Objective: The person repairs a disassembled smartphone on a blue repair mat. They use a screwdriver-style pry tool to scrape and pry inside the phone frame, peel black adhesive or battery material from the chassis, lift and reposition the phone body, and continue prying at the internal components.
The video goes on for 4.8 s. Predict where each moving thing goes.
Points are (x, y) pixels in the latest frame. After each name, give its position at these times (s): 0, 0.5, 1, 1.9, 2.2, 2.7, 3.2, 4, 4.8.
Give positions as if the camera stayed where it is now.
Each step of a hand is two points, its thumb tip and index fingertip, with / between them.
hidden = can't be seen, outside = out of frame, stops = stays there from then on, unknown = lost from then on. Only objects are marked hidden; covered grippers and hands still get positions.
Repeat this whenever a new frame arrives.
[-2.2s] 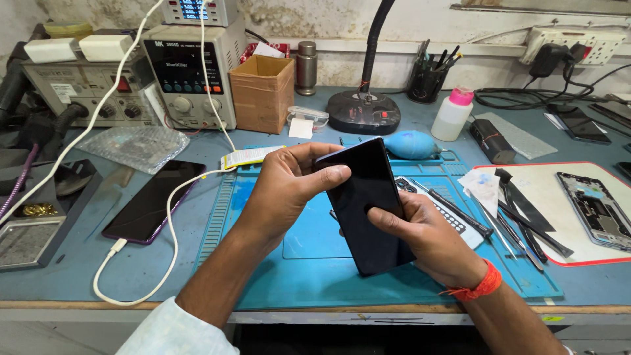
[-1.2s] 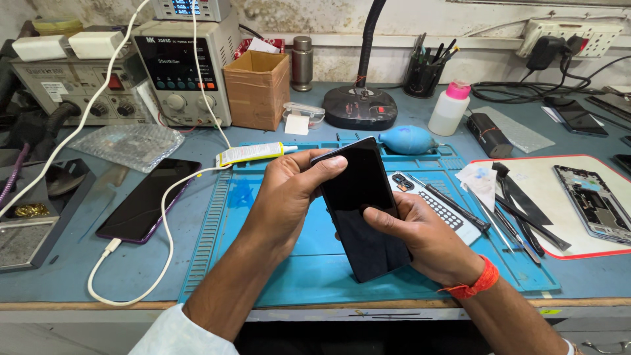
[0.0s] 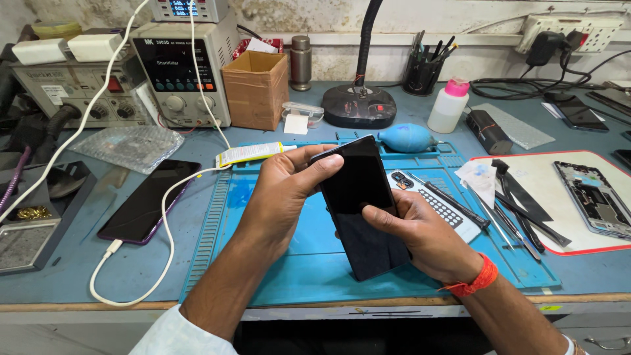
smartphone with its back removed: (360, 208) (361, 209) (369, 194) (353, 246) (360, 247) (359, 248) (346, 253) (353, 246) (346, 247)
black motherboard cover plate: (351, 199) hidden hidden hidden (342, 199) (331, 190) (317, 246) (312, 244) (304, 244)
left hand: (336, 161)/(345, 155) (340, 162)/(347, 155) (335, 174)/(341, 159) (309, 277)/(313, 201) (312, 285)/(312, 205) (311, 284)/(304, 219) (311, 287)/(299, 211) (309, 270)/(307, 217) (309, 267)/(311, 221)
right hand: (366, 211)/(348, 205) (367, 214)/(349, 203) (371, 216)/(367, 212) (363, 247)/(352, 215) (333, 218)/(361, 196) (328, 208)/(339, 165) (329, 278)/(310, 212) (330, 268)/(314, 218) (330, 266)/(314, 222)

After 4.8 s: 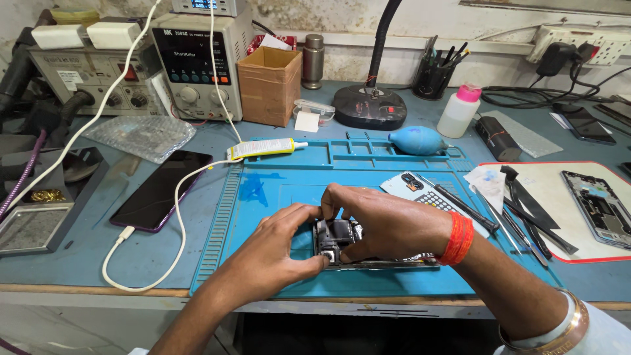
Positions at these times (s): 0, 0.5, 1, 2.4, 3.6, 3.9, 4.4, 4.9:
smartphone with its back removed: (361, 244) (362, 241) (361, 239) (363, 240) (365, 240) (363, 237) (371, 215) (377, 197)
black motherboard cover plate: (334, 237) (333, 234) (330, 233) (331, 237) (331, 239) (335, 238) (336, 195) (361, 162)
left hand: (324, 261)/(327, 217) (331, 262)/(324, 211) (333, 259)/(325, 211) (322, 262)/(326, 221) (327, 268)/(324, 199) (327, 271)/(326, 202) (322, 218)/(302, 165) (341, 175)/(336, 143)
right hand: (344, 262)/(329, 218) (344, 259)/(332, 212) (339, 260)/(332, 212) (342, 263)/(334, 221) (344, 266)/(336, 233) (335, 243)/(327, 208) (345, 187)/(338, 182) (396, 144)/(373, 146)

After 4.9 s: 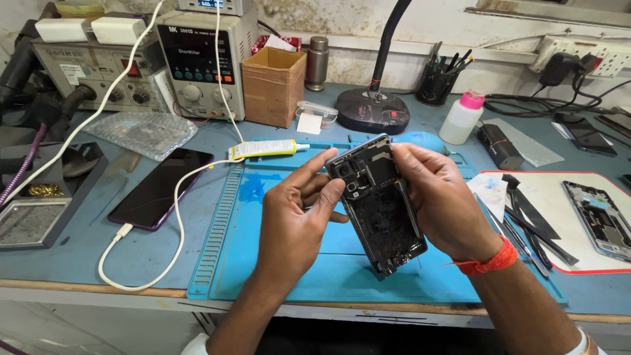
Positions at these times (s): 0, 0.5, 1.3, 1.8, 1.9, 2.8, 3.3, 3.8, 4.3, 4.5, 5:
smartphone with its back removed: (379, 205) (377, 206) (377, 207) (379, 204) (380, 205) (381, 206) (378, 207) (367, 206) stops
left hand: (343, 183)/(338, 150) (343, 178)/(338, 146) (347, 179)/(345, 143) (354, 185)/(345, 137) (353, 186)/(344, 136) (346, 182)/(347, 144) (344, 183)/(350, 144) (338, 184)/(340, 150) (339, 187)/(342, 147) (337, 184)/(338, 147) (336, 187)/(330, 143)
right hand: (399, 153)/(376, 153) (375, 203)/(373, 135) (393, 189)/(381, 138) (395, 189)/(386, 134) (394, 188)/(385, 134) (397, 155)/(382, 152) (400, 158)/(382, 160) (386, 152)/(368, 152) (389, 153)/(371, 150) (386, 162)/(370, 157) (385, 172)/(368, 165)

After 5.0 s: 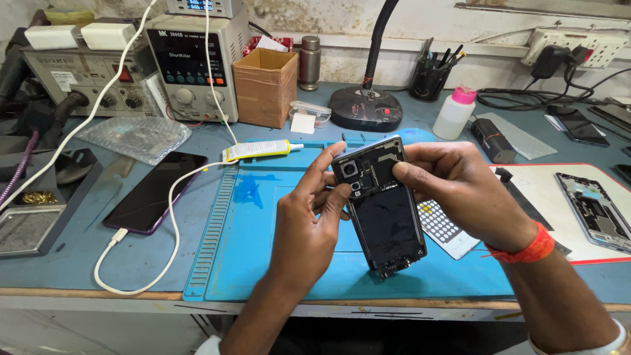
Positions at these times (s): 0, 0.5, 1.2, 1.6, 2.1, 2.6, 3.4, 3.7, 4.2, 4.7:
smartphone with its back removed: (381, 206) (385, 208) (397, 214) (400, 215) (386, 208) (384, 211) (376, 212) (376, 213) (378, 211) (380, 216)
black motherboard cover plate: (370, 168) (376, 171) (387, 177) (387, 179) (386, 181) (385, 182) (374, 177) (374, 177) (379, 179) (374, 176)
left hand: (352, 189)/(344, 144) (355, 191)/(354, 145) (364, 196)/(367, 151) (368, 201)/(372, 153) (360, 192)/(369, 143) (358, 193)/(370, 147) (347, 185)/(360, 141) (348, 185)/(362, 140) (353, 191)/(366, 145) (399, 187)/(390, 155)
right hand: (401, 172)/(382, 165) (410, 156)/(392, 151) (427, 169)/(406, 162) (429, 171)/(408, 164) (424, 172)/(407, 156) (423, 176)/(405, 157) (419, 175)/(401, 157) (421, 174)/(402, 156) stops

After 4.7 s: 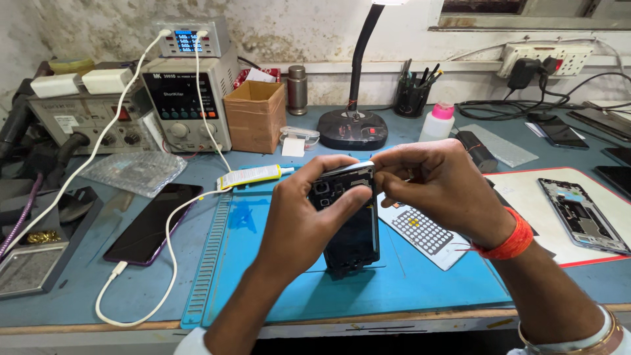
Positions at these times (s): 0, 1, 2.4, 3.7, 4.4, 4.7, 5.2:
smartphone with its back removed: (350, 222) (356, 214) (375, 208) (374, 206) (371, 202) (356, 208) (348, 198)
black motherboard cover plate: (342, 187) (345, 175) (379, 173) (376, 166) (369, 161) (351, 166) (347, 165)
left hand: (362, 194)/(353, 168) (363, 177)/(364, 159) (357, 168)/(360, 154) (349, 187)/(345, 154) (354, 190)/(343, 157) (345, 210)/(322, 157) (341, 260)/(319, 177)
right hand: (384, 182)/(370, 166) (373, 175)/(369, 162) (383, 164)/(374, 154) (380, 167)/(370, 143) (376, 186)/(377, 134) (357, 226)/(348, 184) (356, 261)/(346, 195)

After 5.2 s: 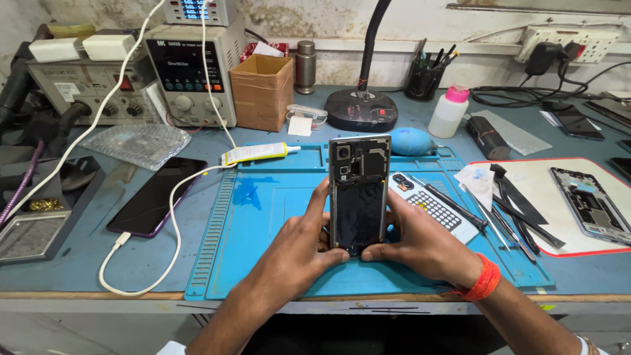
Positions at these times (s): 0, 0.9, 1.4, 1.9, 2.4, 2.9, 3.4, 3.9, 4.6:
smartphone with its back removed: (359, 195) (337, 230) (346, 239) (350, 238) (359, 247) stops
black motherboard cover plate: (360, 160) (304, 222) (311, 238) (318, 246) stops
left hand: (347, 257)/(328, 169) (297, 236)/(271, 184) (309, 272)/(303, 212) (307, 266)/(296, 217) (314, 274)/(305, 220) (318, 279)/(311, 220) (323, 279)/(323, 235) (322, 280)/(319, 248) (327, 281)/(305, 215)
right hand: (362, 259)/(355, 189) (356, 269)/(337, 192) (361, 269)/(344, 212) (388, 227)/(384, 202) (467, 191)/(464, 180) (457, 195)/(452, 185) (445, 198)/(438, 188) stops

